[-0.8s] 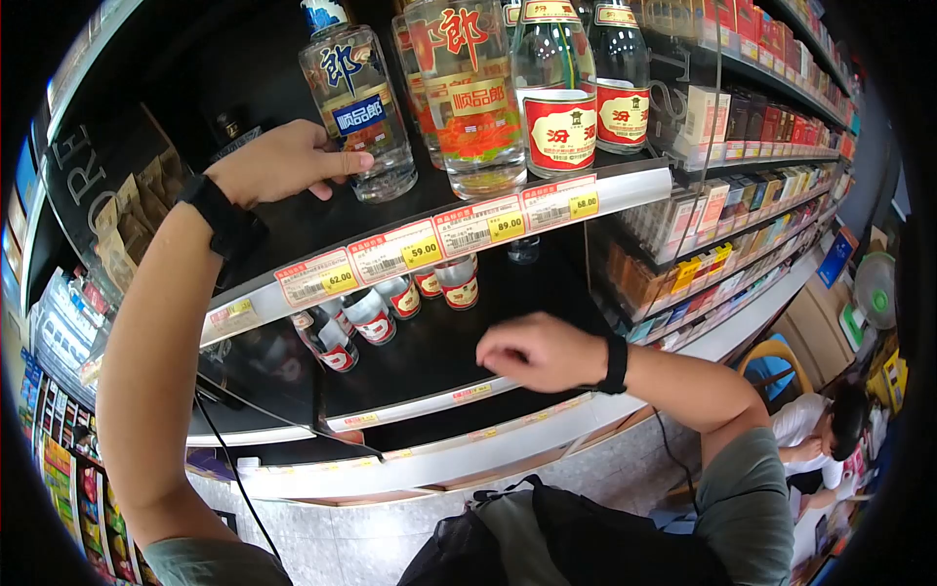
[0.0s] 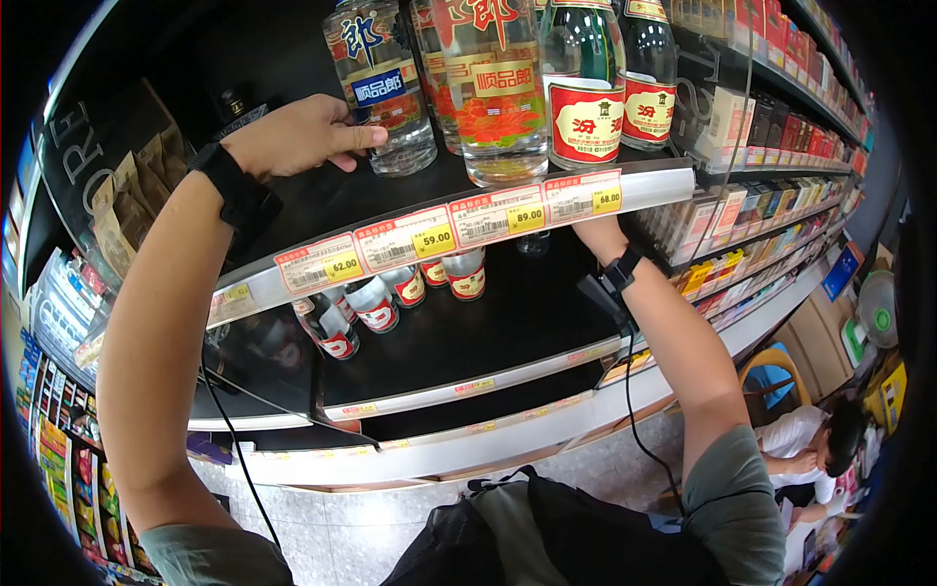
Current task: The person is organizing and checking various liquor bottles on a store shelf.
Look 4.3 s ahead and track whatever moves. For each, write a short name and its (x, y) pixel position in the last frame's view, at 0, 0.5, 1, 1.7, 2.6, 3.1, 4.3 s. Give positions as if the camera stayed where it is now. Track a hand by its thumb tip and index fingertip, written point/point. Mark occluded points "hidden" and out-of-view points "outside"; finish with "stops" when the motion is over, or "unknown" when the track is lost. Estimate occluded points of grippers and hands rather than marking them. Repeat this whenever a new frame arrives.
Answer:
clear liquor bottle with blue label and blue cap: (533, 242) (533, 242) (539, 245) (548, 249) (656, 358) (610, 97) (368, 84)
left hand: (393, 132)/(365, 136) (373, 135)/(351, 143) (189, 302)/(181, 296) (378, 507)/(382, 494) (365, 443)/(370, 434) (284, 240)/(260, 108) (381, 125)/(351, 65)
right hand: (556, 191)/(553, 179) (544, 189)/(546, 172) (522, 197)/(529, 175) (535, 246)/(554, 205) (626, 418)/(663, 292) (596, 145)/outside (315, 107)/(359, 9)

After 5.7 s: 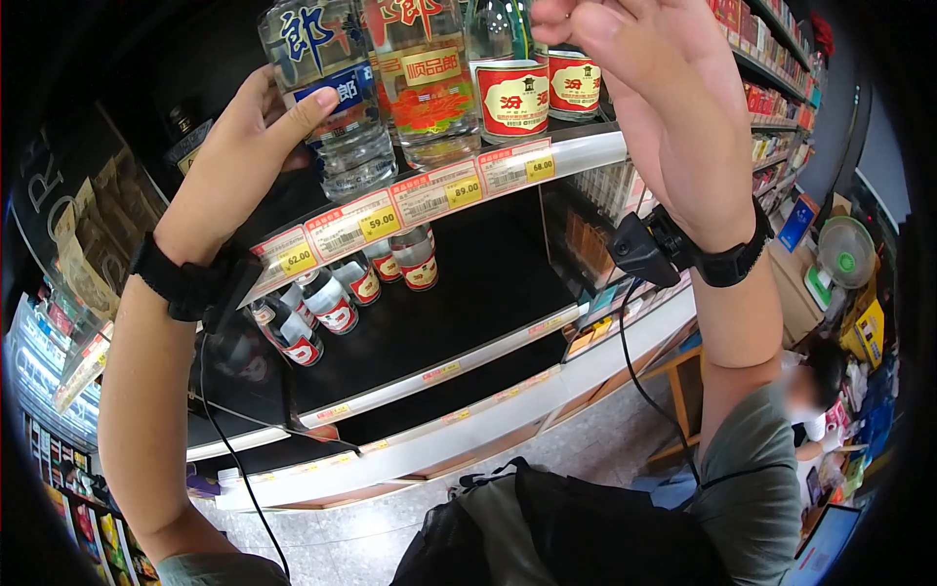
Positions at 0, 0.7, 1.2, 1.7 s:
left hand: (335, 83)/(314, 69) (334, 91)/(312, 78) (320, 95)/(301, 85) (363, 459)/(358, 465)
right hand: (586, 23)/outside (606, 206)/(602, 139) (585, 267)/(578, 231) (518, 311)/(515, 300)

